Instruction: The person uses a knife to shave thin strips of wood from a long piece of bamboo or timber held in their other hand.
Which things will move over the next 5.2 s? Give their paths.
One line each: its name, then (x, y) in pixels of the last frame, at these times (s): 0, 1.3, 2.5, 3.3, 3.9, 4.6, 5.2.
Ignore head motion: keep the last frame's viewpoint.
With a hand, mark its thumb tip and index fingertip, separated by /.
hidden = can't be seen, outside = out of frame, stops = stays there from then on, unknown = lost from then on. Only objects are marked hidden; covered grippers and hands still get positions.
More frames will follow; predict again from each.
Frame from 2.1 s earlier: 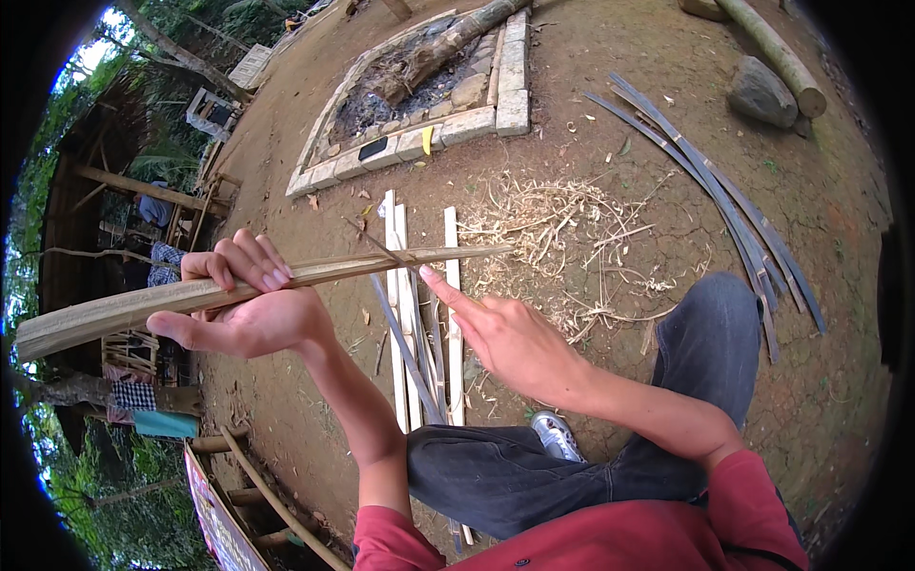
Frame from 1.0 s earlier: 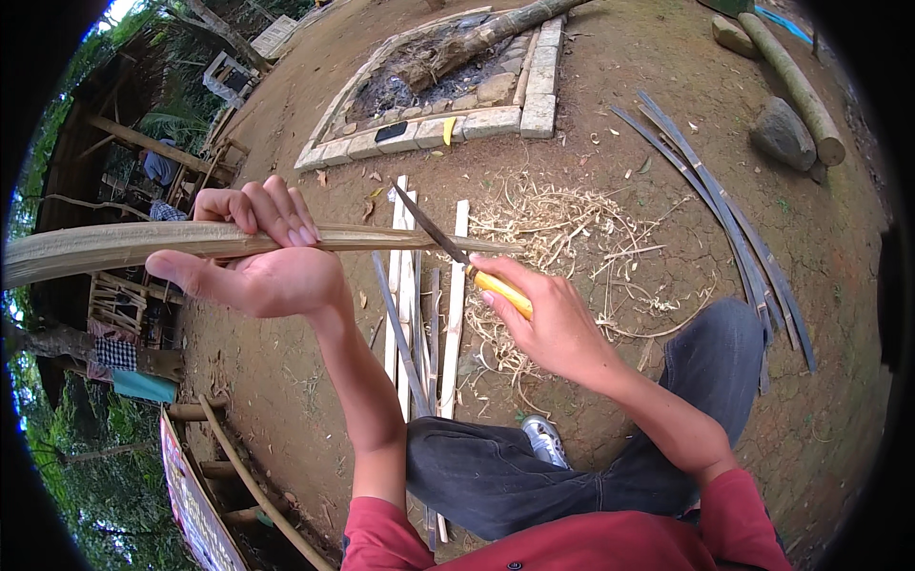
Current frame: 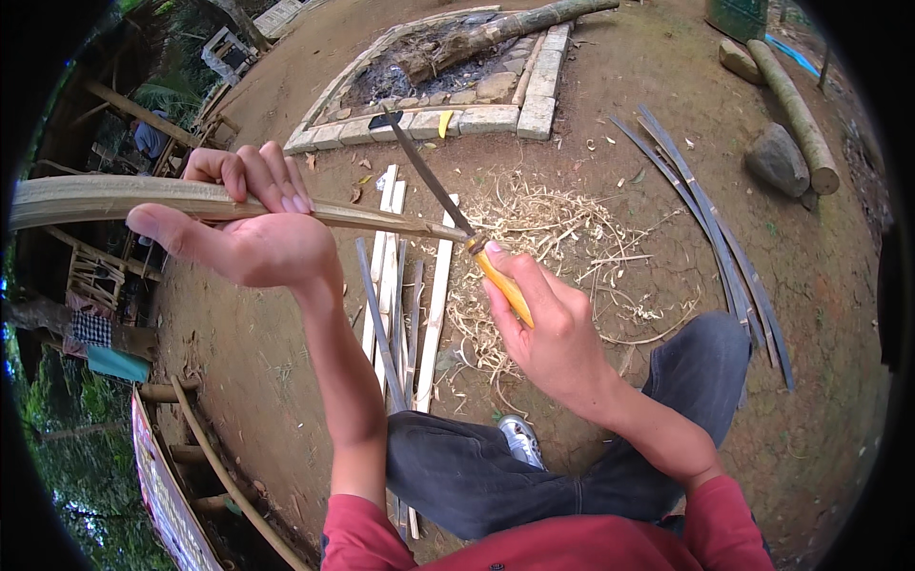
long bamboo strip: (307, 213) (332, 210) (335, 209) (354, 212) (358, 202) (344, 195) (361, 161)
knife with yellow handle: (473, 240) (459, 234) (459, 256) (469, 255) (479, 257) (476, 250) (487, 232)
left hand: (125, 228)/(240, 189) (131, 231)/(247, 187) (117, 219)/(225, 176) (115, 242)/(239, 188) (116, 217)/(237, 176) (118, 206)/(233, 170) (133, 150)/(253, 140)
right hand: (493, 286)/(486, 253) (492, 286)/(478, 252) (490, 296)/(479, 271) (492, 294)/(495, 250) (504, 295)/(500, 251) (487, 287)/(488, 235) (506, 288)/(505, 231)

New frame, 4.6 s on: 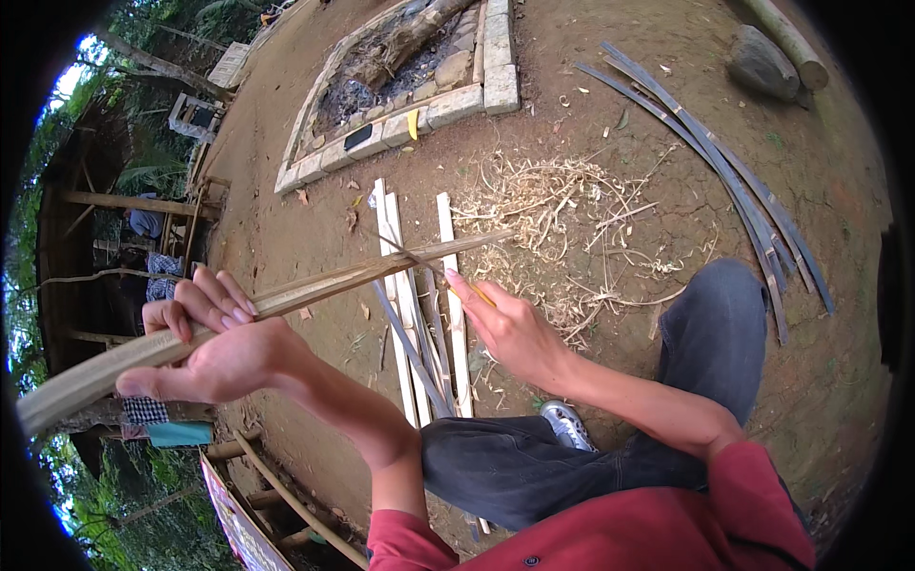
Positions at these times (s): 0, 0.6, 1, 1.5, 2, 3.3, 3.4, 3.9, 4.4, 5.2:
long bamboo strip: (277, 301) (271, 275) (275, 274) (281, 276) (280, 286) (284, 287) (288, 283) (295, 291) (304, 292) (310, 281)
knife with yellow handle: (445, 277) (449, 256) (446, 249) (471, 256) (459, 246) (451, 268) (483, 270) (456, 268) (561, 144) (621, 132)
left hand: (115, 395)/(181, 322) (102, 370)/(181, 297) (100, 360)/(180, 285) (104, 374)/(186, 298) (109, 380)/(181, 307) (108, 376)/(177, 313) (107, 374)/(175, 316) (107, 394)/(182, 328) (135, 380)/(180, 339) (198, 307)/(221, 270)
right hand: (469, 308)/(450, 260) (487, 305)/(466, 252) (484, 292)/(465, 236) (489, 297)/(476, 253) (482, 289)/(467, 239) (481, 301)/(468, 264) (502, 308)/(489, 277) (473, 310)/(460, 266) (568, 188)/(571, 151) (633, 149)/(618, 153)

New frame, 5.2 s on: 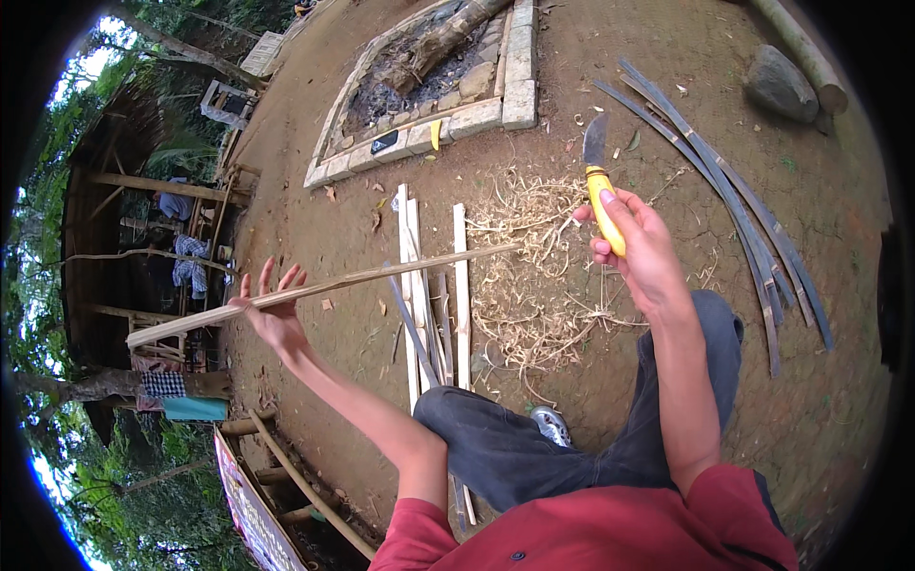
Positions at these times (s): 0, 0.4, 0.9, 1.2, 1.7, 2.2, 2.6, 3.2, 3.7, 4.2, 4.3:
long bamboo strip: (327, 285) (326, 273) (319, 230) (372, 211) (506, 257) (511, 287) (491, 305) (458, 309) (448, 298) (384, 300) (363, 288)
knife with yellow handle: (596, 174) (622, 174) (719, 192) (798, 136) (702, 135) (660, 113) (640, 175) (653, 267) (657, 249) (607, 220) (596, 205)
left hand: (233, 303)/(253, 272) (332, 257)/(327, 254) (242, 191)/(227, 183) (359, 140)/(368, 106) (508, 262)/(515, 248) (514, 291)/(515, 272) (489, 303)/(509, 285) (486, 290)/(498, 275) (389, 352)/(418, 380) (316, 291)/(324, 293) (305, 273)/(312, 285)
right hand: (603, 193)/(594, 193) (622, 200)/(614, 195) (716, 227)/(718, 209) (759, 170)/(751, 150) (669, 181)/(668, 159) (643, 157)/(647, 145) (638, 236)/(652, 211) (643, 312)/(659, 296) (648, 298)/(663, 279) (598, 271)/(613, 255) (584, 250)/(603, 240)

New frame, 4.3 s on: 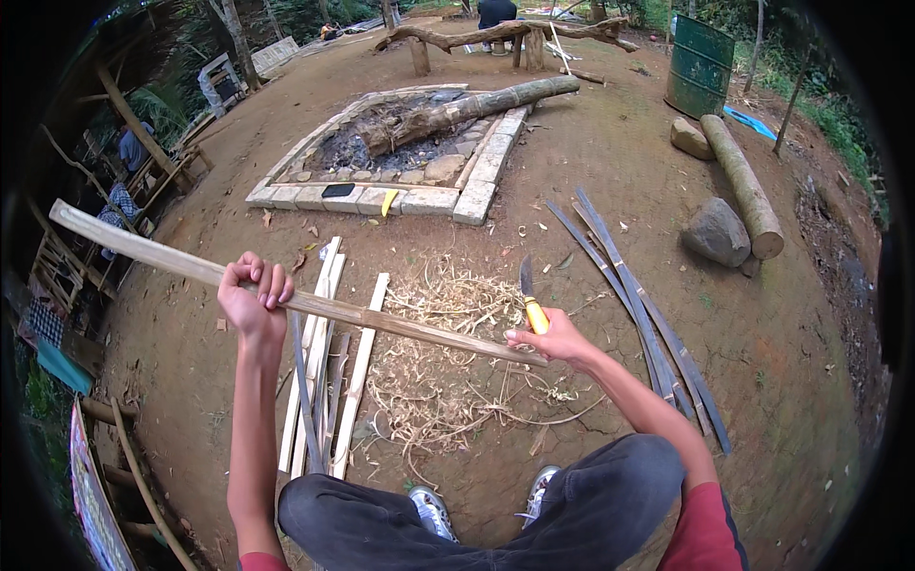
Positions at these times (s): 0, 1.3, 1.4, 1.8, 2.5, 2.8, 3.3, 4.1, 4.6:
long bamboo strip: (297, 301) (254, 305) (257, 308) (262, 308) (270, 308) (276, 311) (278, 314) (293, 314) (288, 317)
knife with yellow handle: (530, 298) (403, 366) (395, 364) (400, 359) (400, 361) (398, 356) (402, 347) (419, 343) (424, 371)
left hand: (249, 260)/(251, 274) (288, 295)/(295, 310) (287, 297)/(294, 311) (291, 295)/(300, 310) (294, 295)/(301, 313) (297, 297)/(306, 312) (307, 298)/(315, 313) (319, 298)/(331, 316) (318, 300)/(328, 315)
right hand: (510, 335)/(528, 332) (414, 395)/(414, 363) (404, 392)/(405, 355) (413, 397)/(404, 359) (409, 400)/(405, 365) (406, 394)/(401, 358) (411, 384)/(412, 345) (418, 376)/(424, 337) (427, 390)/(426, 359)

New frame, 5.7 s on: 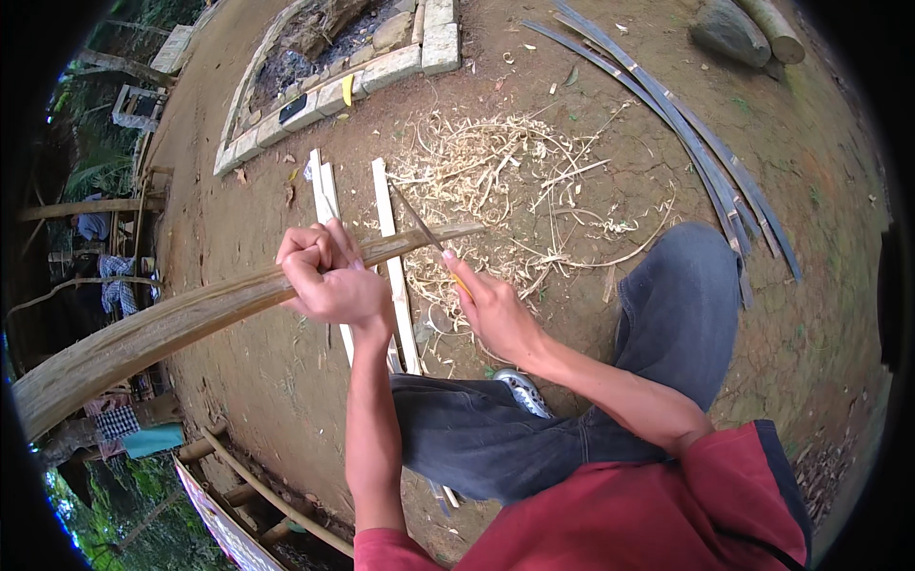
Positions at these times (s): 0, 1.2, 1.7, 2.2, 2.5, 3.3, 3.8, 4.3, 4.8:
long bamboo strip: (269, 285) (265, 284) (265, 264) (265, 261) (267, 257) (270, 257) (270, 255) (285, 249) (276, 255)
knife with yellow handle: (445, 257) (432, 242) (432, 225) (442, 246) (451, 246) (451, 245) (437, 214) (440, 225) (463, 248)
left hand: (293, 246)/(313, 263) (291, 241)/(310, 257) (299, 249)/(312, 245) (321, 254)/(330, 241) (317, 255)/(331, 240) (307, 255)/(327, 240) (293, 256)/(322, 241) (306, 252)/(330, 236) (307, 258)/(329, 243)
right hand: (465, 294)/(451, 256) (455, 282)/(441, 235) (453, 274)/(439, 224) (475, 289)/(448, 244) (473, 288)/(455, 246) (478, 284)/(452, 242) (455, 259)/(446, 211) (463, 270)/(455, 231) (476, 280)/(466, 245)

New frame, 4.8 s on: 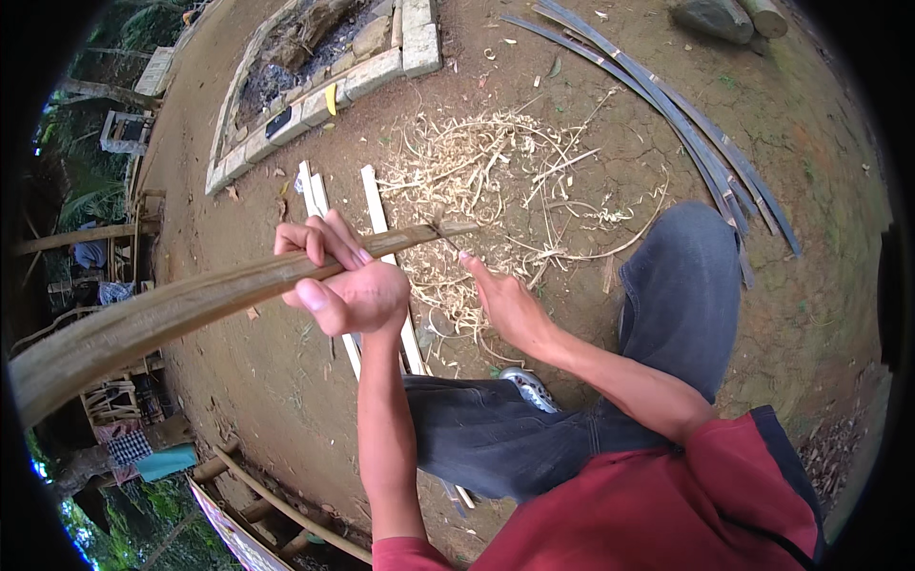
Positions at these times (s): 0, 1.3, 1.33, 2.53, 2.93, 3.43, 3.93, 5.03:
long bamboo strip: (267, 277) (268, 281) (273, 280) (286, 275) (288, 279) (277, 282) (271, 284) (278, 279)
knife with yellow handle: (457, 251) (458, 250) (456, 246) (459, 250) (452, 240) (467, 248) (456, 240) (449, 186)
left hand: (297, 279)/(319, 259) (302, 279)/(325, 258) (303, 280)/(326, 258) (304, 286)/(327, 258) (319, 289)/(335, 262) (300, 280)/(323, 260) (288, 282)/(315, 265) (295, 278)/(314, 263)
right hand: (473, 282)/(461, 248) (475, 279)/(463, 248) (473, 277)/(463, 246) (475, 266)/(467, 232) (469, 274)/(459, 240) (478, 276)/(470, 252) (473, 267)/(467, 237) (461, 230)/(453, 196)

